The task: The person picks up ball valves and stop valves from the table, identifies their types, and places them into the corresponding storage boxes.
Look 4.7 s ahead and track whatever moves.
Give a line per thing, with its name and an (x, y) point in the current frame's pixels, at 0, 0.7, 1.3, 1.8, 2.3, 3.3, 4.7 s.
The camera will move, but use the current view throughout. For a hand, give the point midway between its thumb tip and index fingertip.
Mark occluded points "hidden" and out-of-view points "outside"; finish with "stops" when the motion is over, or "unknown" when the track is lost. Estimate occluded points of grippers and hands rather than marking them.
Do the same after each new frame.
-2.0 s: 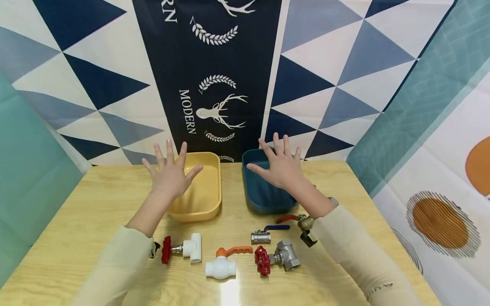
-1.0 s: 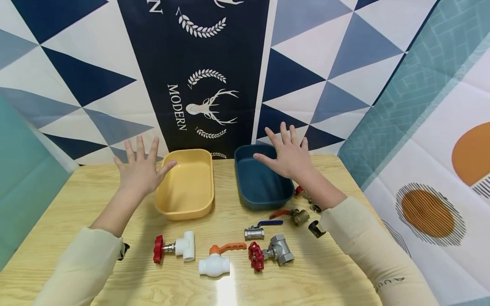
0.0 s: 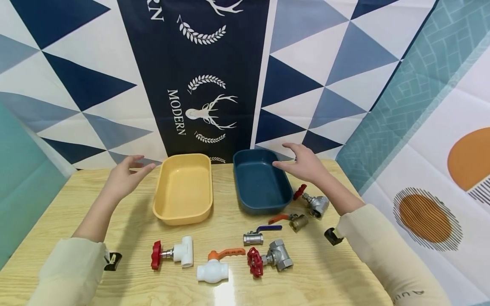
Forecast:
left hand: (155, 159) (162, 176) (165, 186) (166, 189) stops
right hand: (287, 153) (306, 169) (316, 182) (321, 190) (322, 195) (314, 201) (315, 199)

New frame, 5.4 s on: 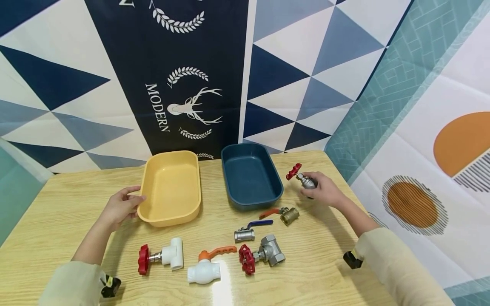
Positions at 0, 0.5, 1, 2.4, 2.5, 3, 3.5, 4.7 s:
small steel stop valve with red handwheel: (303, 178) (297, 171) (289, 167) (255, 159) (252, 159) (242, 160) (237, 160) (218, 160)
right hand: (309, 181) (302, 174) (294, 170) (261, 163) (258, 163) (249, 164) (242, 163) (225, 164)

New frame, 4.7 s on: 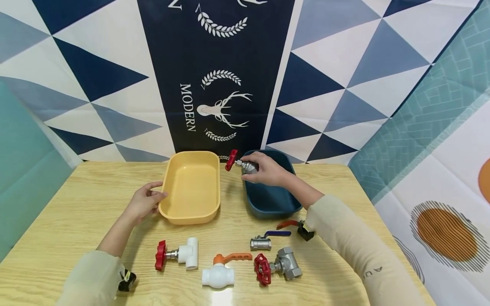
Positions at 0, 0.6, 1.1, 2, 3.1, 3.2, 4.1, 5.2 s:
small steel stop valve with red handwheel: (243, 165) (235, 164) (231, 163) (219, 164) (208, 165) (207, 165) (200, 165) (194, 168)
right hand: (249, 169) (242, 168) (237, 168) (225, 168) (215, 170) (214, 170) (207, 170) (201, 171)

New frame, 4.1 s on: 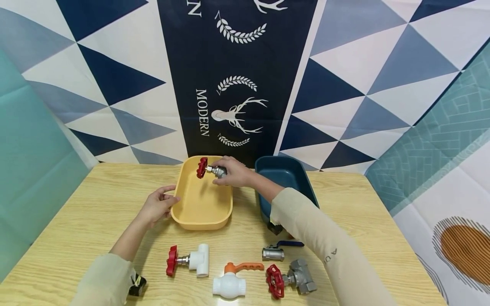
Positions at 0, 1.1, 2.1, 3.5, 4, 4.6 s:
small steel stop valve with red handwheel: (213, 170) (207, 172) (205, 174) stops
right hand: (220, 175) (214, 176) (212, 177) stops

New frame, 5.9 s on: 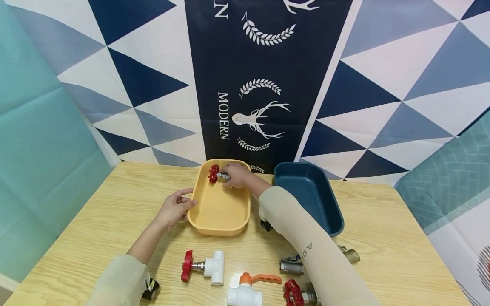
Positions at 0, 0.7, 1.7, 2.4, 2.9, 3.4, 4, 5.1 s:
right hand: (229, 179) (230, 180) (231, 181) (230, 175) (232, 173) (235, 177) (239, 187) (254, 198)

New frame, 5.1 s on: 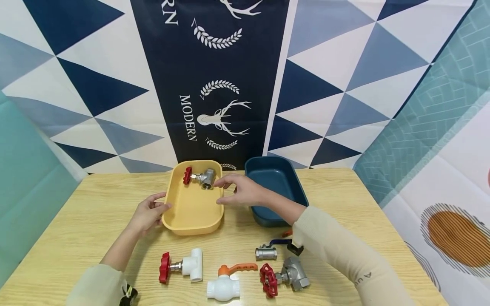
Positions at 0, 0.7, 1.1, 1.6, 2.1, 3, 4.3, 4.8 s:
right hand: (223, 194) (237, 201) (247, 206) (256, 215) (268, 221) (283, 242) (288, 269) (289, 276)

